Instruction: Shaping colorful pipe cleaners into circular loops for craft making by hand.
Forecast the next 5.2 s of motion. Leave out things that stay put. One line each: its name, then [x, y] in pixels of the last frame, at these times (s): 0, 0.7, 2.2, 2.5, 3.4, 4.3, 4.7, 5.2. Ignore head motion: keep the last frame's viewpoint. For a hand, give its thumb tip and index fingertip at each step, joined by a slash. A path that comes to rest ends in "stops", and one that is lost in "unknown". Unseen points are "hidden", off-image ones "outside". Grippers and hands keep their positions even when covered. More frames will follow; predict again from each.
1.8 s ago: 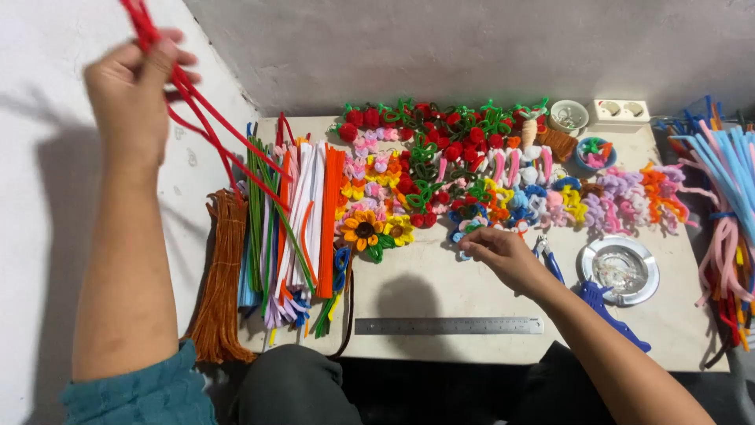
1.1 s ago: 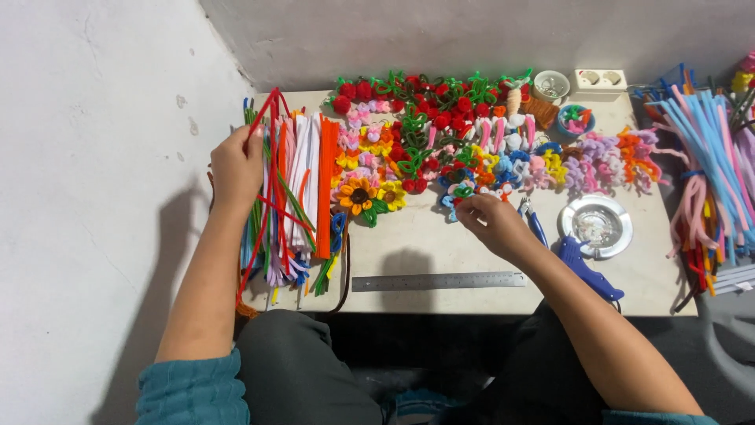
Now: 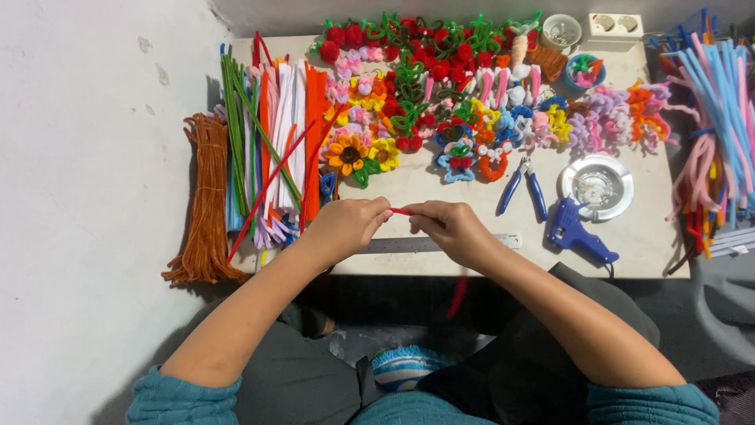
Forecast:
red pipe cleaner: [407, 213] [456, 195] [472, 207] [433, 218] [430, 202] [413, 168] [411, 170] [410, 177]
translucent glue stick: hidden hidden [434, 185] [418, 170] [411, 172] [409, 177] [406, 178] [395, 234]
left hand: [389, 211]/[385, 219] [260, 251]/[251, 251] [407, 227]/[412, 228] [417, 190]/[411, 138] [410, 185]/[420, 153] [401, 178]/[397, 152] [409, 179]/[410, 164] [407, 177]/[416, 169]
right hand: [412, 218]/[403, 208] [460, 201]/[448, 201] [466, 126]/[464, 148] [422, 165]/[413, 167] [431, 174]/[421, 160] [420, 173]/[413, 159] [419, 176]/[413, 164] [415, 180]/[409, 180]

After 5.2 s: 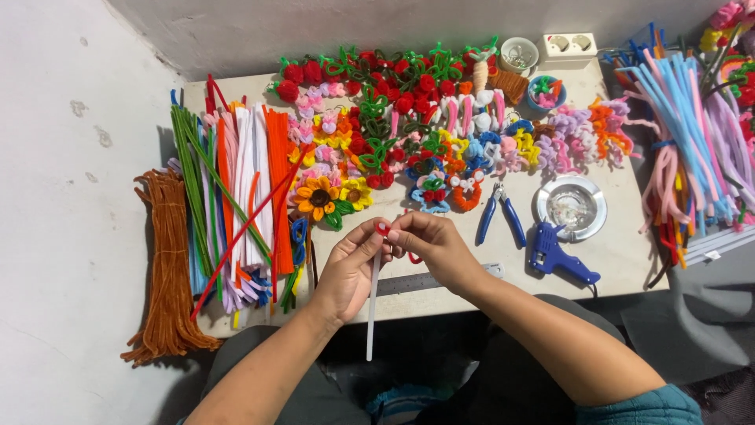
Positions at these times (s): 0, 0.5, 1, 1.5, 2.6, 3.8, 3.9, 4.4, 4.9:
red pipe cleaner: [383, 230] [380, 237] [392, 249] [385, 226] [388, 225] [397, 195] [376, 187] [369, 219] [403, 259]
translucent glue stick: [374, 293] [397, 254] [435, 289] [399, 243] [478, 242] [487, 264] [485, 260] [488, 263] [481, 253]
left hand: [381, 231]/[389, 220] [385, 245]/[386, 230] [392, 255]/[395, 245] [391, 240]/[388, 234] [395, 246]/[392, 243] [387, 242]/[392, 239] [389, 245]/[392, 242] [392, 252]/[392, 242] [405, 261]/[406, 255]
right hand: [389, 233]/[383, 233] [391, 234]/[384, 232] [401, 244]/[396, 246] [399, 241]/[394, 235] [396, 241]/[397, 239] [400, 244]/[389, 235] [396, 248]/[389, 238] [398, 250]/[393, 241] [411, 260]/[405, 260]

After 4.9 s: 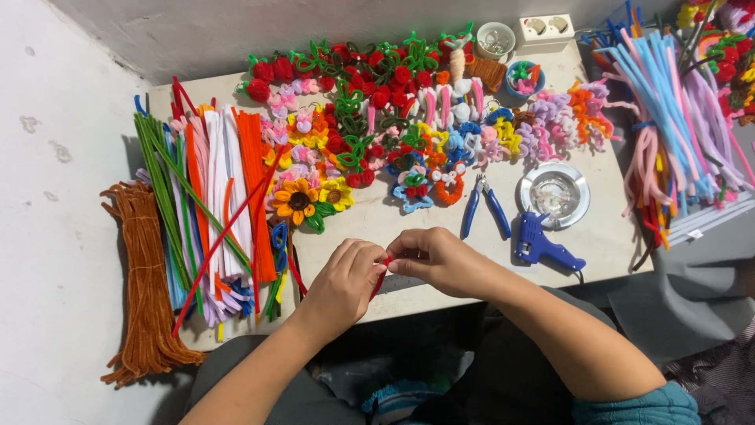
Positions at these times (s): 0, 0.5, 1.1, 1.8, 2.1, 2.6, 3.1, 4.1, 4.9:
red pipe cleaner: [385, 263] [377, 291] [417, 223] [378, 250] [385, 304] [372, 283] [389, 220] [380, 262] [378, 218]
translucent glue stick: [464, 252] [457, 242] hidden hidden hidden hidden hidden [469, 259] [446, 244]
left hand: [387, 266]/[388, 259] [369, 244]/[367, 242] [376, 248]/[374, 241] [373, 250]/[375, 245] [376, 253]/[378, 250] [360, 244]/[363, 238] [359, 242]/[363, 237] [370, 251]/[373, 249] [370, 244]/[369, 239]
right hand: [393, 264]/[387, 263] [378, 263]/[372, 267] [381, 240]/[378, 235] [383, 251]/[377, 248] [382, 255]/[379, 248] [372, 265]/[364, 254] [372, 236]/[370, 237] [391, 253]/[379, 250] [382, 249]/[376, 246]

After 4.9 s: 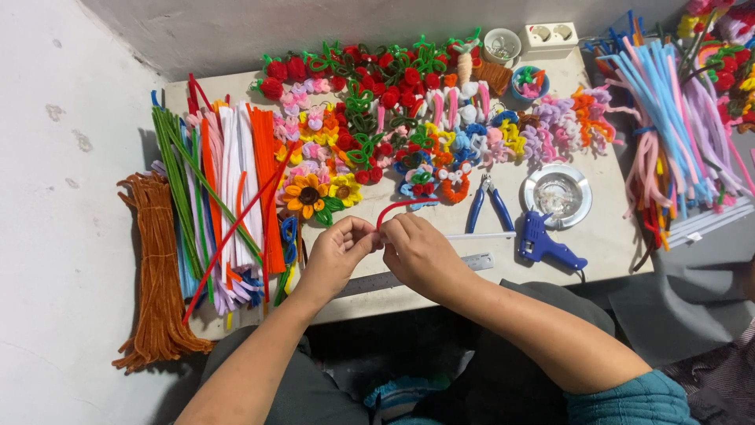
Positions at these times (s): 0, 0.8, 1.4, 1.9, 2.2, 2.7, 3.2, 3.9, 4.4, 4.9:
red pipe cleaner: [387, 210] [371, 232] [376, 224] [402, 224] [393, 215] [353, 215] [360, 248] [401, 213] [394, 247] [383, 252]
translucent glue stick: [453, 236] [430, 215] [405, 178] [428, 251] [433, 257] [429, 202] [411, 175] hidden hidden [468, 241]
left hand: [379, 235]/[377, 230] [364, 229]/[366, 220] [342, 214]/[346, 216] [396, 256]/[400, 250] [406, 265]/[420, 252] [350, 216]/[359, 210] [346, 217]/[353, 213] [392, 245]/[400, 241] [388, 242]/[393, 238] [376, 234]/[379, 229]
right hand: [391, 240]/[385, 237] [395, 235]/[394, 237] [396, 237]/[390, 206] [400, 213]/[395, 209] [393, 228]/[393, 228] [403, 225]/[404, 226] [362, 250]/[364, 257] [390, 228]/[394, 230] [399, 219]/[387, 246] [386, 250]/[379, 235]

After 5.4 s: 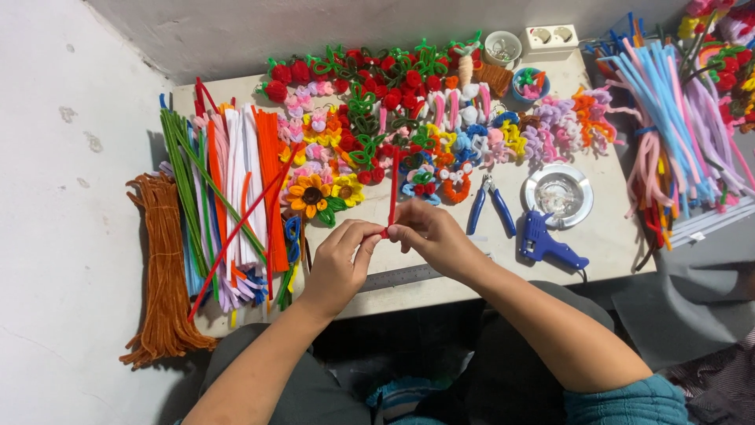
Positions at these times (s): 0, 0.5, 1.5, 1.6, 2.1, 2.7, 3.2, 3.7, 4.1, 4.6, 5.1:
red pipe cleaner: [390, 222] [387, 235] [372, 275] [379, 282] [371, 263] [373, 279] [367, 273] [370, 268] [373, 275] [377, 285] [377, 278]
translucent glue stick: [474, 238] [465, 238] hidden hidden [473, 272] [360, 278] hidden hidden hidden hidden hidden
left hand: [380, 233]/[385, 229] [380, 237]/[386, 233] [372, 276]/[377, 271] [374, 282]/[380, 277] [352, 263]/[358, 257] [364, 281]/[366, 272] [366, 279]/[367, 272] [356, 265]/[366, 262] [368, 280]/[370, 276] [373, 289]/[370, 290] [373, 278]/[377, 278]
right hand: [388, 230]/[388, 226] [391, 234]/[385, 229] [381, 278]/[376, 279] [380, 284]/[380, 288] [382, 270]/[377, 267] [377, 279]/[372, 288] [375, 276]/[377, 275] [382, 268]/[379, 268] [381, 278]/[379, 276] [377, 288]/[376, 299] [378, 281]/[380, 289]

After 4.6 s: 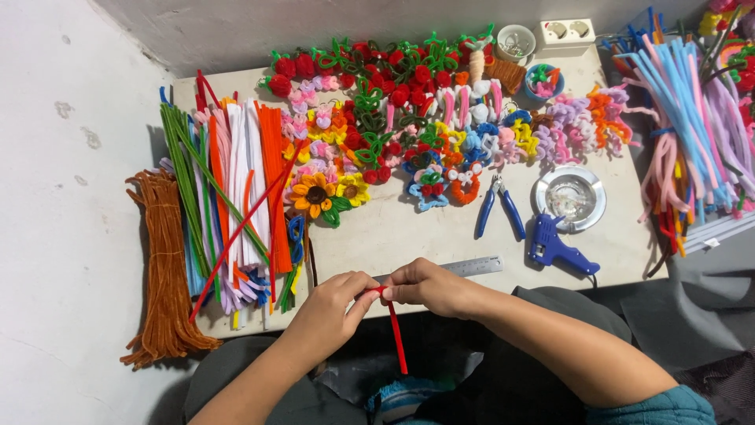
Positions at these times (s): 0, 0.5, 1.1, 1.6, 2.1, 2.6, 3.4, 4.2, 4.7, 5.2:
red pipe cleaner: [382, 292] [382, 284] [378, 264] [388, 263] [380, 256] [375, 267] [379, 279] [385, 282] [381, 272] [377, 267]
translucent glue stick: hidden hidden [470, 275] [484, 268] [475, 264] [476, 268] [475, 273] [477, 273] [477, 273] [472, 266]
left hand: [378, 296]/[375, 297] [379, 284]/[382, 285] [372, 260]/[376, 257] [386, 268]/[389, 263] [369, 255]/[375, 253] [384, 280]/[383, 256] [374, 284]/[380, 271] [375, 283]/[378, 281] [367, 265]/[374, 268] [363, 260]/[371, 262]
right hand: [382, 294]/[381, 304] [383, 288]/[385, 294] [391, 280]/[383, 267] [384, 260]/[396, 278] [389, 262]/[386, 252] [393, 271]/[389, 270] [386, 285]/[382, 289] [394, 288]/[387, 291] [399, 293]/[390, 277] [389, 282]/[386, 267]

